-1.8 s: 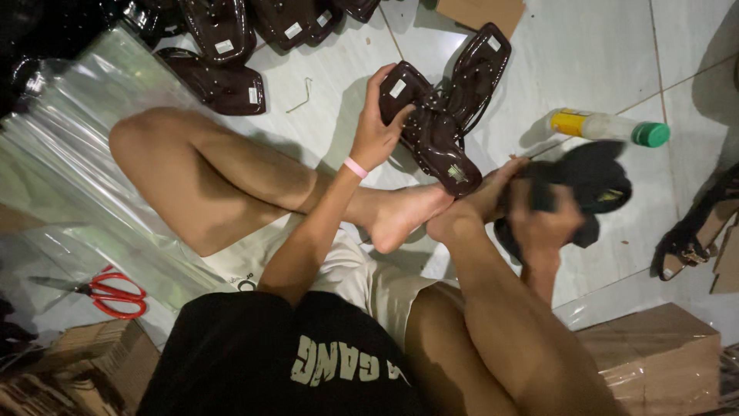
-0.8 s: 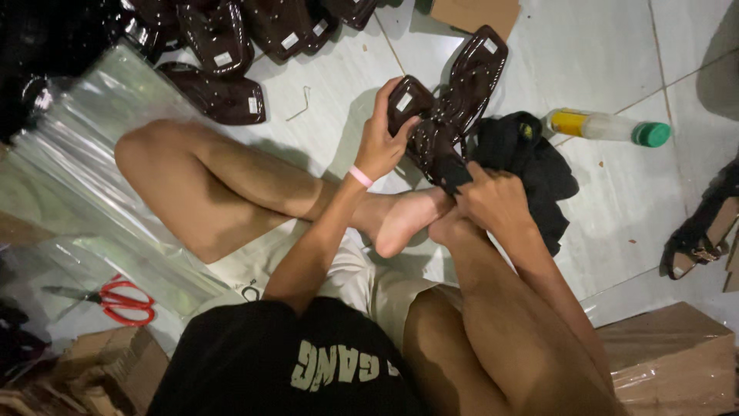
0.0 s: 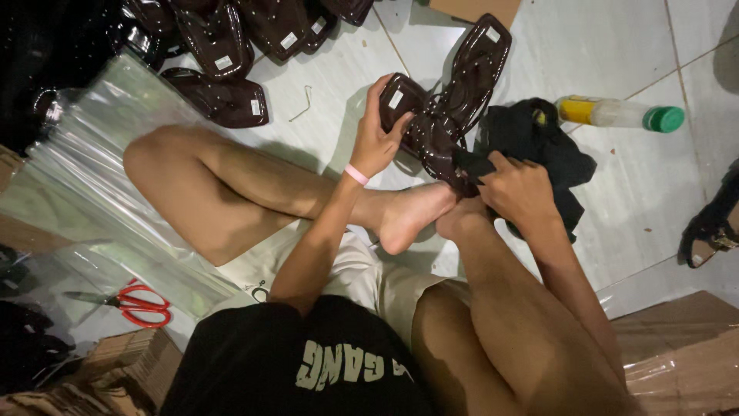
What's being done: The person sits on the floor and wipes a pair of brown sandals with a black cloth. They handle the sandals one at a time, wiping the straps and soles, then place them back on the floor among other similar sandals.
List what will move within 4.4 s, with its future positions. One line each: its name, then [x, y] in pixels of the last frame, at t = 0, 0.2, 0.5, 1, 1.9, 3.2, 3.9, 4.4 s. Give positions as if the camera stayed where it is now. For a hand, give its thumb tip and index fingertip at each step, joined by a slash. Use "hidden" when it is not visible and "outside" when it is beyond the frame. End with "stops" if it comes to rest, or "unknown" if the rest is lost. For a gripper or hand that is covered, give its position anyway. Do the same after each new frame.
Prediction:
black cloth: [533, 156] [531, 164] [531, 161] [532, 162] [531, 145] [529, 143] [552, 166] [542, 162]
glossy brown sandal: [425, 133] [420, 130] [377, 134] [374, 130] [373, 134] [371, 136] [378, 146] [449, 157]
left hand: [411, 114]/[393, 73] [407, 115]/[389, 77] [338, 133]/[313, 95] [445, 154]/[437, 117] [440, 159]/[432, 121] [439, 155]/[432, 118] [434, 167]/[440, 111] [498, 104]/[458, 56]
right hand: [482, 182]/[488, 184] [461, 185]/[462, 183] [467, 155]/[483, 158] [453, 152]/[461, 148] [455, 112]/[463, 111] [456, 131]/[464, 130] [500, 150]/[514, 174] [491, 147]/[507, 177]

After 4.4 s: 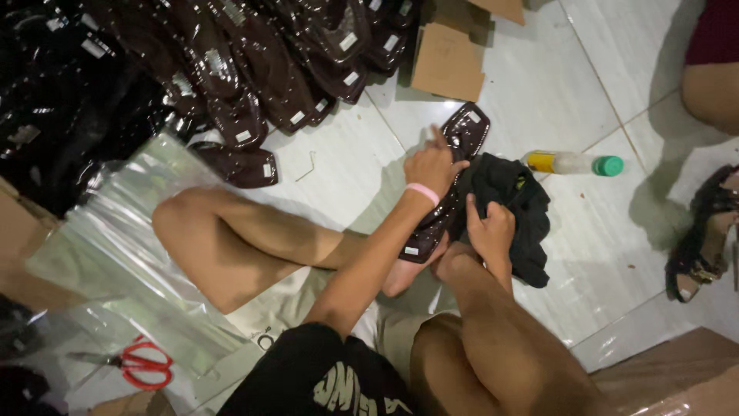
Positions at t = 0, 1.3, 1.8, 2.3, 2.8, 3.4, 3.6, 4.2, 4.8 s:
black cloth: [514, 208] [506, 211] [502, 196] [544, 228] [556, 227] [550, 227] [557, 224] stops
clear bottle with green cap and yellow label: [573, 163] [573, 163] [573, 163] [573, 163] [577, 166] [577, 164] [593, 167] [663, 235] [595, 168]
glossy brown sandal: [433, 208] [386, 187] [395, 186] stops
glossy brown sandal: hidden hidden hidden hidden outside outside [396, 74] [471, 144] [472, 138]
glossy brown sandal: hidden hidden hidden hidden hidden [336, 59] [434, 128] [481, 202] [494, 184]
left hand: [469, 163]/[431, 129] [389, 170]/[373, 165] [465, 279]/[478, 251] [447, 256]/[444, 225] outside [356, 28]/[299, 24] [429, 172]/[383, 136] [475, 159]/[460, 146] [488, 187]/[456, 129]
right hand: [468, 198]/[486, 223] [475, 200]/[491, 225] [514, 237]/[522, 229] [592, 207]/[589, 216] [592, 178]/[638, 174] [585, 162]/[607, 168] [620, 167]/[635, 178] [654, 245]/[636, 232] [608, 170]/[624, 176]

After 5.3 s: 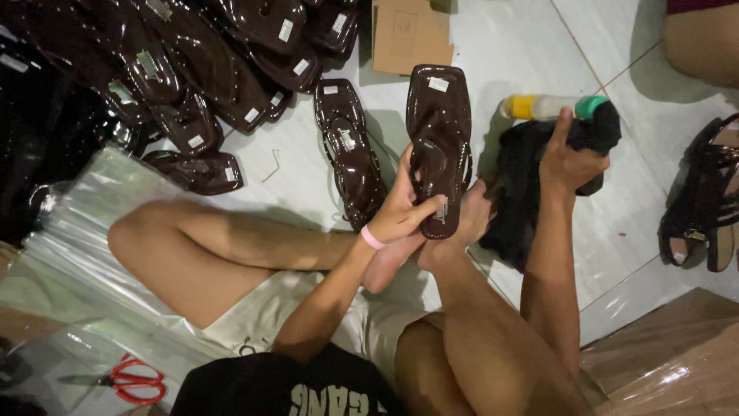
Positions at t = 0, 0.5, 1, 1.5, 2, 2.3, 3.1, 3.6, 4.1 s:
black cloth: [529, 185] [506, 200] [490, 209] [492, 201] [495, 197] [497, 202] [491, 206] [493, 203] [486, 206]
glossy brown sandal: [439, 148] [452, 140] [437, 136] [447, 142] [446, 149] [453, 152] [428, 145] [418, 137] [408, 116]
left hand: [441, 200]/[418, 138] [457, 199]/[428, 139] [446, 188]/[414, 136] [443, 205]/[428, 144] [438, 212]/[425, 152] [438, 214]/[426, 154] [422, 198]/[407, 134] [414, 189]/[396, 129] [442, 192]/[438, 155]
right hand: [570, 107]/[599, 102] [487, 208]/[498, 207] [444, 190]/[460, 199] [449, 185]/[466, 192] [449, 193]/[467, 203] [446, 187]/[462, 194] [442, 191]/[455, 192] [436, 204]/[447, 203] [472, 186]/[483, 197]

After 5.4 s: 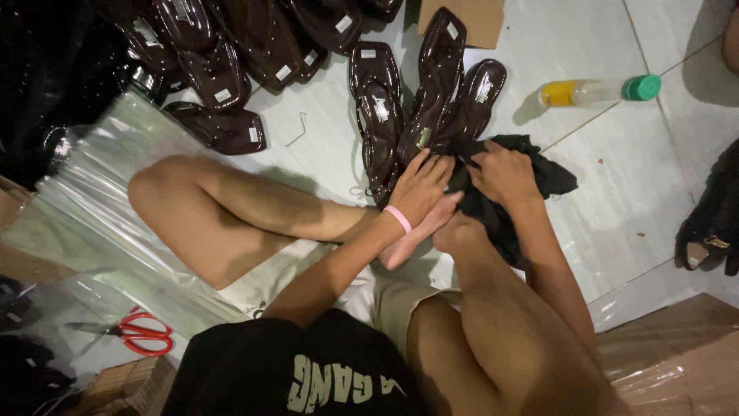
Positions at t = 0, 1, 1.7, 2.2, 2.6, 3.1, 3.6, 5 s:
black cloth: [514, 185] [515, 174] [523, 167] [521, 172] [528, 174] [519, 167] [507, 167] [537, 161]
clear bottle with green cap and yellow label: [599, 91] [599, 91] [599, 91] [599, 91] [599, 91] [599, 91] [599, 91] [545, 99]
glossy brown sandal: [382, 141] [382, 141] [382, 141] [382, 141] [382, 141] [387, 151] [431, 92] [420, 86]
glossy brown sandal: [373, 72] [373, 72] [373, 72] [373, 72] [373, 72] [369, 78] [455, 6] [468, 3]
glossy brown sandal: [432, 88] [427, 94] [437, 80] [463, 51] [464, 100] [456, 94] [487, 72] [499, 62]
glossy brown sandal: [466, 116] [466, 116] [466, 116] [466, 116] [466, 116] [429, 179] [447, 149] [453, 144]
left hand: [457, 194]/[450, 161] [447, 192]/[449, 183] [442, 99]/[428, 69] [465, 77]/[461, 59] [460, 124]/[448, 86] [399, 141]/[385, 126] [435, 90]/[425, 67] [186, 27]/[159, 38]
right hand: [468, 168]/[475, 163] [467, 154]/[469, 156] [464, 136]/[488, 150] [465, 140]/[483, 147] [482, 127]/[502, 153] [449, 140]/[488, 139] [470, 117]/[502, 123] [599, 106]/[630, 97]

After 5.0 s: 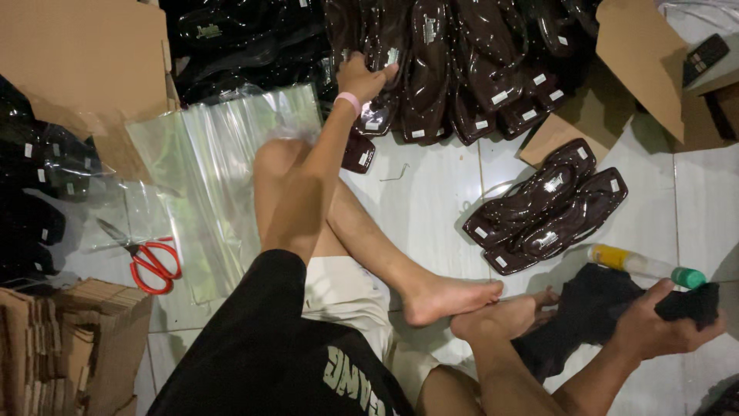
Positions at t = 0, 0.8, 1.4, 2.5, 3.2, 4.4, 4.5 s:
black cloth: [589, 310] [589, 310] [605, 332] [600, 327] [590, 318] [617, 312] [618, 319]
clear bottle with green cap and yellow label: [644, 267] [651, 271] [719, 358] [669, 304] [659, 287] [679, 262] [679, 262]
glossy brown sandal: [387, 40] [496, 152] [504, 173] [520, 205] [499, 207] [387, 133] [402, 137]
glossy brown sandal: [376, 102] [443, 207] [454, 211] stops
left hand: [394, 67]/[365, 60] [445, 212]/[441, 176] [468, 221]/[460, 183] [495, 247]/[492, 206] [480, 247]/[477, 210] [403, 171]/[390, 147] [410, 178]/[398, 153]
right hand: [660, 296]/[689, 302] [645, 283]/[678, 297] [636, 370]/[707, 386] [681, 313]/[680, 332] [694, 302]/[691, 311] [698, 329]/[692, 337] [683, 354]/[688, 367]

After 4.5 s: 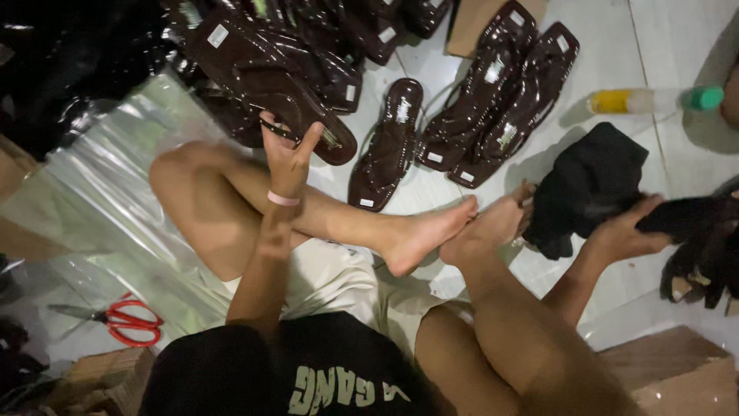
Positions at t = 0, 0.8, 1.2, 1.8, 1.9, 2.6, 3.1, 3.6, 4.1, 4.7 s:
black cloth: [591, 183] [526, 213] [523, 217] [522, 207] [526, 205] [525, 206] [512, 211] [509, 194] [510, 197] [497, 179]
glossy brown sandal: [528, 95] [528, 95] [528, 95] [528, 95] [528, 95] [523, 131] [496, 141] [525, 90] stops
glossy brown sandal: [475, 166] [475, 166] [475, 166] [475, 166] [475, 166] [476, 205] [444, 222] [443, 182] [443, 182] hidden
glossy brown sandal: [274, 87] [324, 101] [328, 103] [386, 146] [384, 143] [373, 145] stops
glossy brown sandal: [326, 69] [326, 69] [326, 69] [326, 69] [326, 69] [299, 75] [333, 100] [320, 85] [318, 114] [311, 114]
left hand: [318, 127]/[291, 103] [339, 131]/[320, 102] [332, 126]/[310, 104] [366, 160]/[368, 138] [361, 152]/[356, 134] [297, 110]/[257, 45] [341, 155]/[286, 111] [319, 134]/[273, 100] [344, 166]/[315, 122] [354, 150]/[342, 116]
right hand: [661, 197]/[668, 206] [507, 178]/[522, 200] [470, 187]/[495, 170] [471, 185]/[497, 178] [477, 180]/[493, 177] [497, 210]/[499, 195] [477, 214]/[483, 198] [493, 170]/[505, 167] [441, 189]/[448, 179] [404, 166]/[409, 159]

